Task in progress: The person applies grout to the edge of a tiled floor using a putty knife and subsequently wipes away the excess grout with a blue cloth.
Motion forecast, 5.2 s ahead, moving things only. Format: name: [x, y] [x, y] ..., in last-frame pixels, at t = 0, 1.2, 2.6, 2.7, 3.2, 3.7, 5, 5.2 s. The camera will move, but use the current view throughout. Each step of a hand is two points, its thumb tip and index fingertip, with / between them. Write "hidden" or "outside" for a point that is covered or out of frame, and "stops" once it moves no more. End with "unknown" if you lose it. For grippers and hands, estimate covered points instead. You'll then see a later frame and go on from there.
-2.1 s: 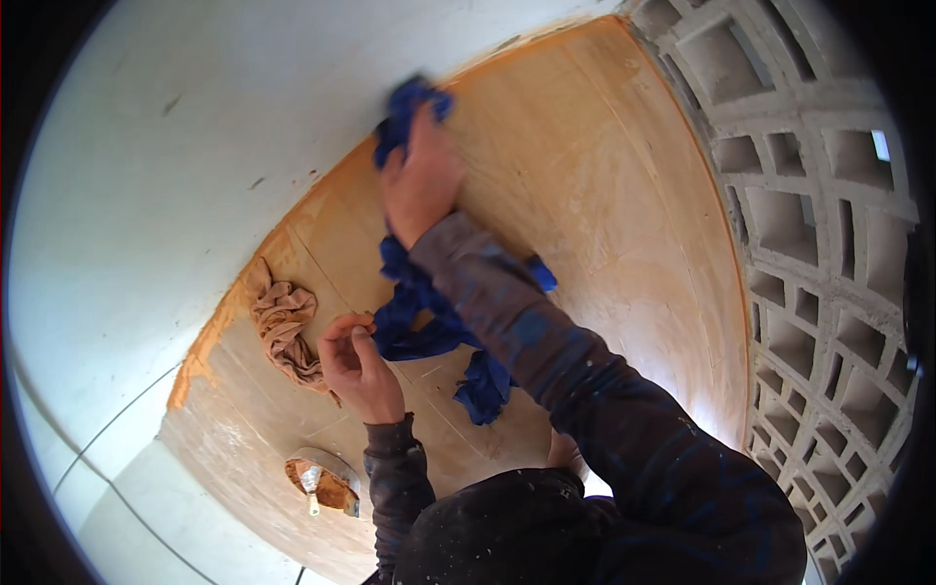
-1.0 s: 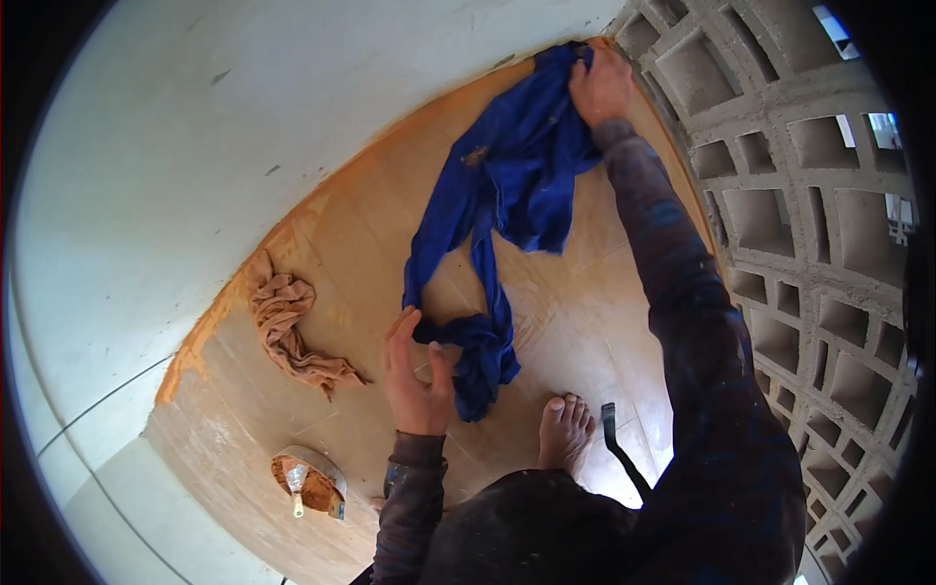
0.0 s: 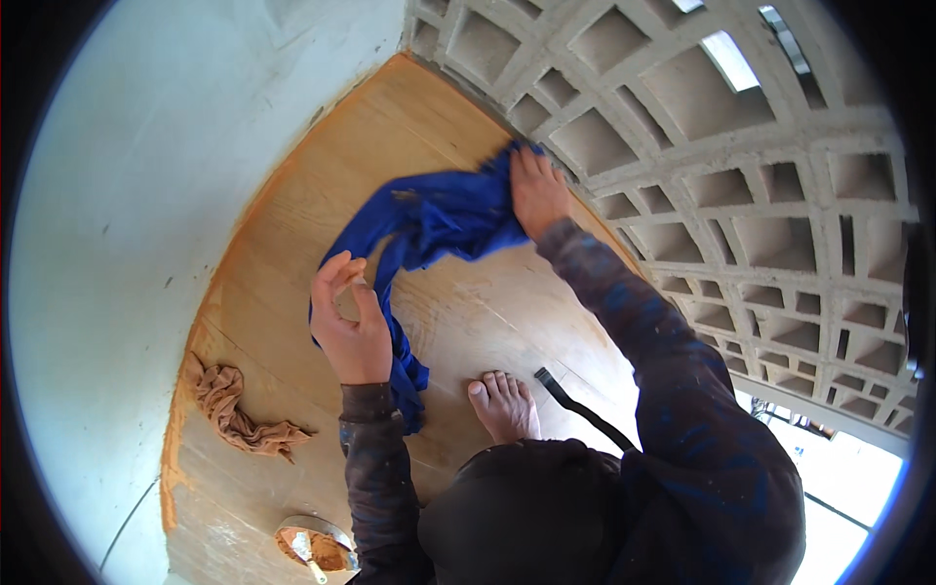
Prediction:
blue cloth: [439, 219] [605, 371] [541, 265] [520, 254] [653, 374] [619, 370] [652, 379] [638, 362]
left hand: [355, 281]/[347, 256] [588, 364]/[596, 345] [477, 174]/[482, 166] [478, 177]/[472, 167] [604, 384]/[615, 377] [582, 365]/[587, 366] [596, 350]/[604, 356] [591, 334]/[596, 339]
right hand: [518, 183]/[517, 157] [650, 354]/[638, 352] [549, 217]/[577, 219] [512, 200]/[531, 190] [687, 380]/[686, 371] [673, 352]/[686, 353] [700, 391]/[706, 398] [689, 365]/[696, 373]

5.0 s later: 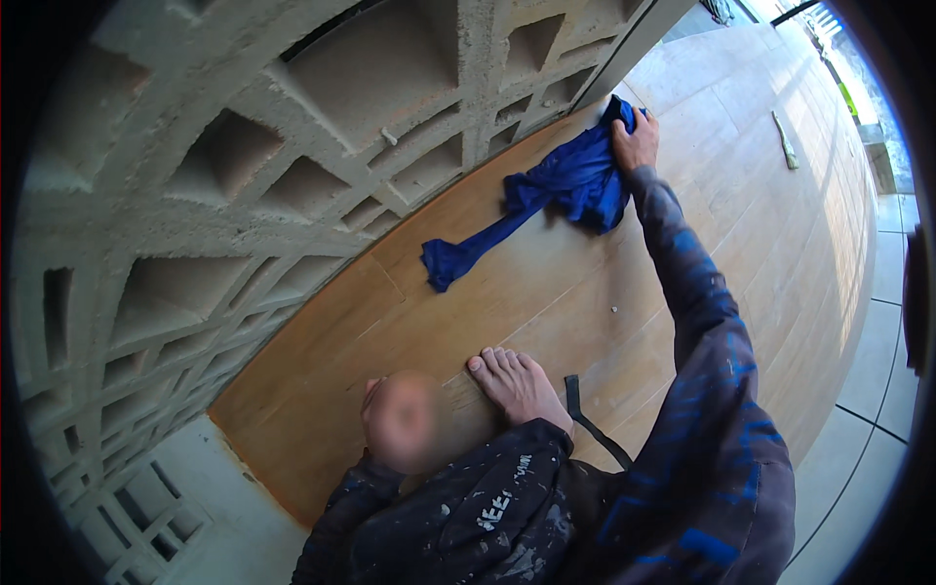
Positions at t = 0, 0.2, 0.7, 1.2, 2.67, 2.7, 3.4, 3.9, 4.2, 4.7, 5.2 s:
blue cloth: [570, 183] [544, 191] [442, 294] [419, 349] [294, 426] [303, 434] [310, 429] [303, 417] [306, 410] [412, 348] [345, 415]
left hand: [413, 393]/[420, 391] [400, 383]/[407, 381] [394, 341]/[399, 338] [388, 387]/[385, 385] [344, 497]/[339, 493] [344, 499]/[339, 496] [346, 512]/[340, 508] [355, 518]/[348, 515] [344, 504]/[336, 501] [352, 470]/[347, 465] [363, 473]/[357, 470]
right hand: [616, 118]/[633, 106] [574, 118]/[593, 104] [431, 229]/[441, 184] [359, 334]/[322, 314] [269, 436]/[260, 451] [288, 447]/[280, 465] [276, 443]/[254, 452] [258, 428]/[241, 438] [256, 426]/[239, 435] [373, 321]/[343, 312] [338, 417]/[292, 425]

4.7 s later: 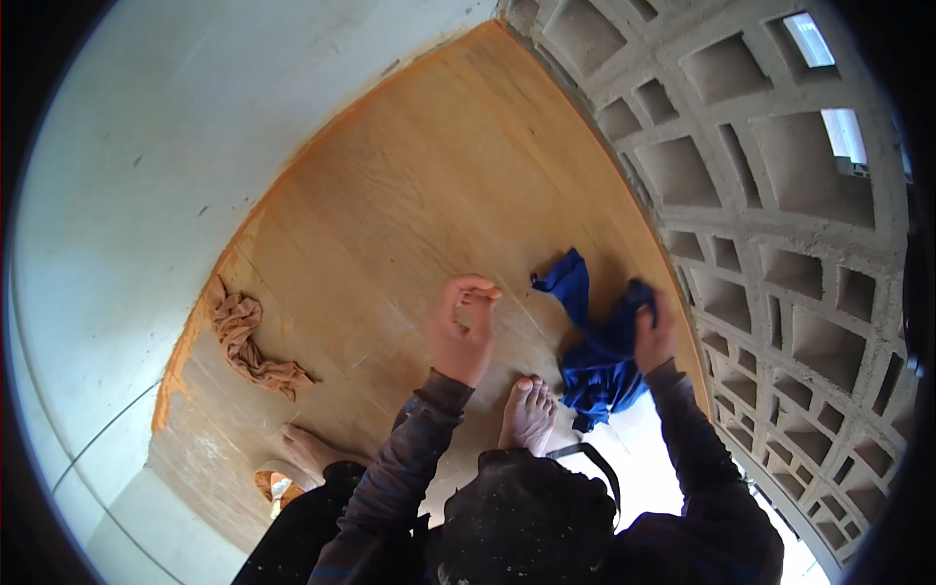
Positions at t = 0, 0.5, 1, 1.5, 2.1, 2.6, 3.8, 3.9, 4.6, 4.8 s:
blue cloth: [603, 348] [538, 276] [501, 255] [477, 154] [331, 266] [437, 136] [293, 291] [294, 272] [286, 231] [326, 230]
left hand: [477, 291]/[485, 286] [466, 302]/[472, 295] [319, 298]/[320, 289] [235, 339]/[235, 330] [221, 367]/[216, 357] [322, 312]/[319, 303] [271, 294]/[234, 278] [265, 262]/[251, 254] [259, 217]/[253, 222] [284, 219]/[279, 225]
right hand: [630, 312]/[635, 279] [514, 250]/[506, 185] [444, 292]/[407, 250] [387, 112]/[414, 72] [240, 313]/[244, 285] [425, 81]/[467, 43] [242, 255]/[261, 227] [245, 248]/[269, 216] [281, 206]/[262, 199] [306, 207]/[290, 193]

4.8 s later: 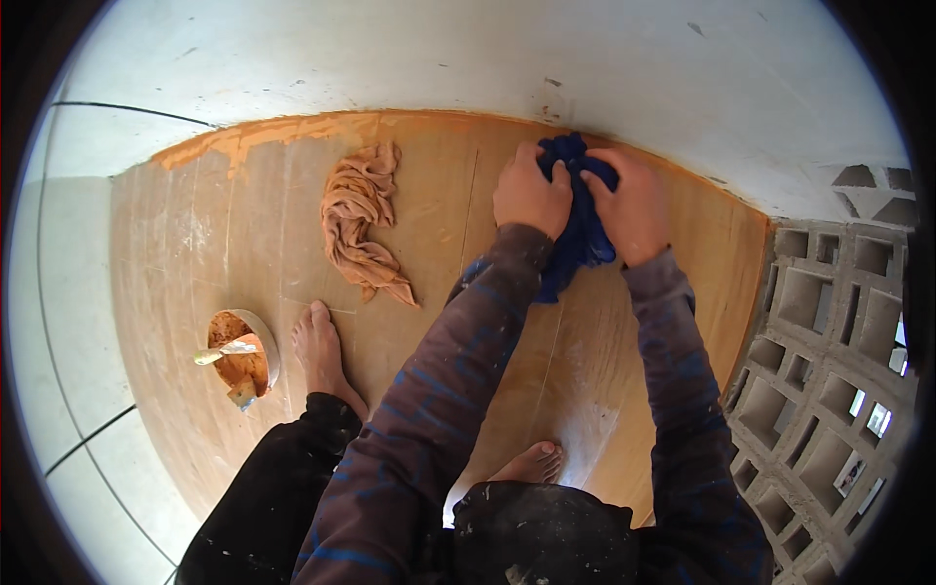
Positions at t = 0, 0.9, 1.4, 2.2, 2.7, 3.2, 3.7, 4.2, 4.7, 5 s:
blue cloth: [578, 216] [552, 184] [567, 198] [547, 190] [553, 197] [398, 200] [407, 171] [530, 186] [316, 123] [385, 151]
tan stained rag: [357, 219] [357, 219] [357, 219] [357, 219] [357, 219] [352, 206] [345, 298] [349, 346] [370, 333] [369, 336]
left hand: [554, 163]/[537, 159] [556, 203]/[527, 184] [454, 302]/[440, 278] [391, 345]/[390, 322] [343, 386]/[340, 370] [381, 253]/[373, 227] [365, 381]/[354, 380] [366, 432]/[356, 433] [376, 440]/[367, 443] [373, 432]/[364, 437]
right hand: [586, 183]/[589, 159] [565, 137]/[539, 110] [582, 144]/[558, 119] [530, 123]/[521, 115] [505, 132]/[494, 120] [288, 117]/[275, 115] [308, 132]/[288, 118] [481, 120]/[460, 101] [260, 163]/[246, 148] [328, 178]/[304, 162]

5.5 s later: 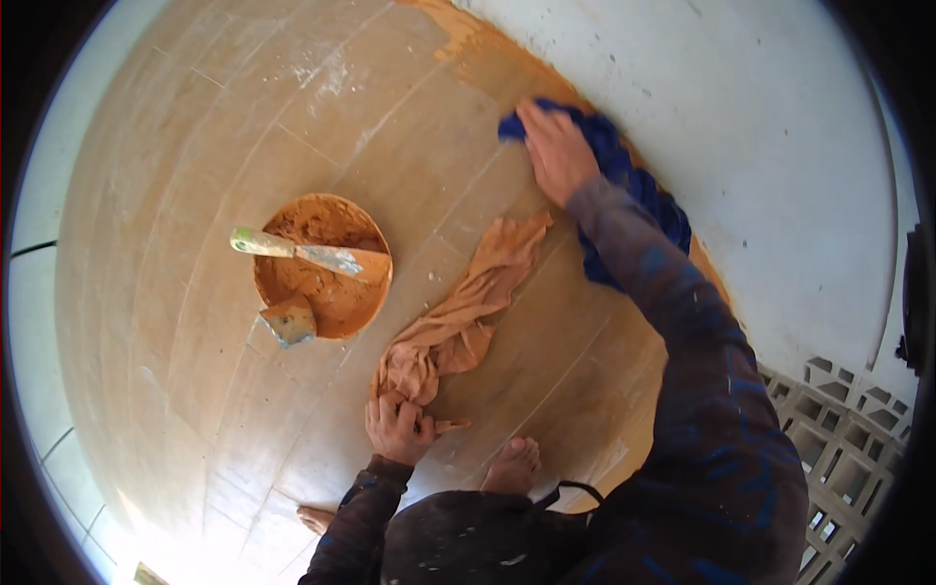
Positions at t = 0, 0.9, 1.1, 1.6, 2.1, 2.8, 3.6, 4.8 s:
blue cloth: [617, 173] [680, 240] [687, 256] [686, 255] [689, 239] [683, 271] [690, 293] [443, 41]
tan stained rag: [459, 313] [463, 315] [467, 312] [458, 305] [459, 306] [453, 308] [463, 306] [401, 376]
left hand: [420, 415]/[415, 418] [423, 410]/[420, 412] [426, 407]/[422, 408] [405, 411]/[402, 414] [407, 410]/[405, 411] [404, 412]/[400, 415] [407, 407]/[405, 410] [176, 254]/[168, 245]
right hand: [531, 133]/[525, 102] [637, 200]/[638, 167] [645, 200]/[638, 174] [635, 205]/[635, 171] [622, 184]/[618, 166] [613, 186]/[609, 173] [633, 282]/[649, 246] [381, 12]/outside

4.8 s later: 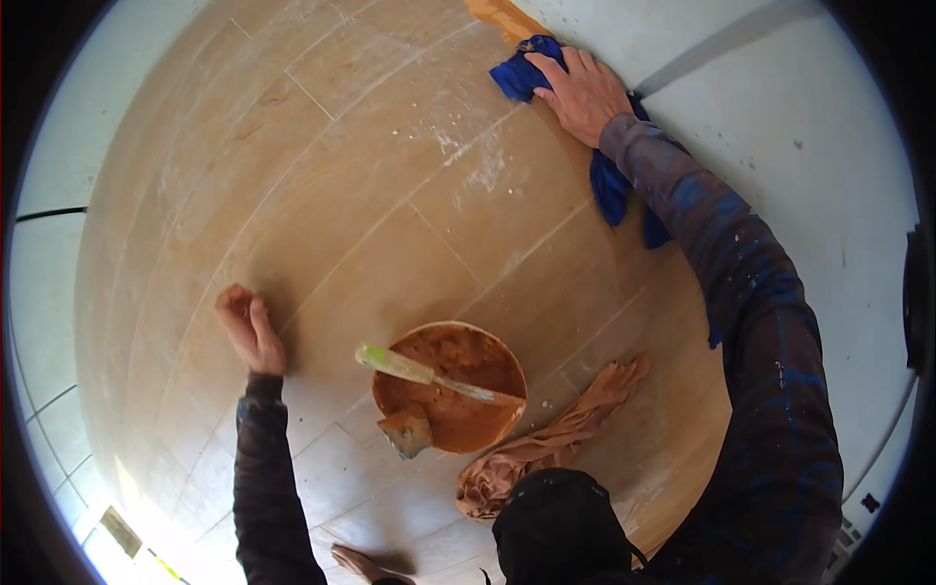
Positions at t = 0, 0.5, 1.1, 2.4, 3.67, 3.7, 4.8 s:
blue cloth: [603, 154] [556, 78] [624, 181] [624, 221] [666, 236] [667, 238] [448, 25]
left hand: [253, 302]/[242, 287] [292, 273]/[280, 262] [304, 260]/[290, 245] [304, 276]/[290, 254] [300, 266]/[290, 246] [298, 266]/[289, 247] [297, 275]/[284, 255]
right hand: [542, 88]/[532, 55] outside [583, 122]/[582, 87] [615, 240]/[607, 178] [695, 230]/[710, 181] [705, 229]/[731, 180] [450, 49]/outside

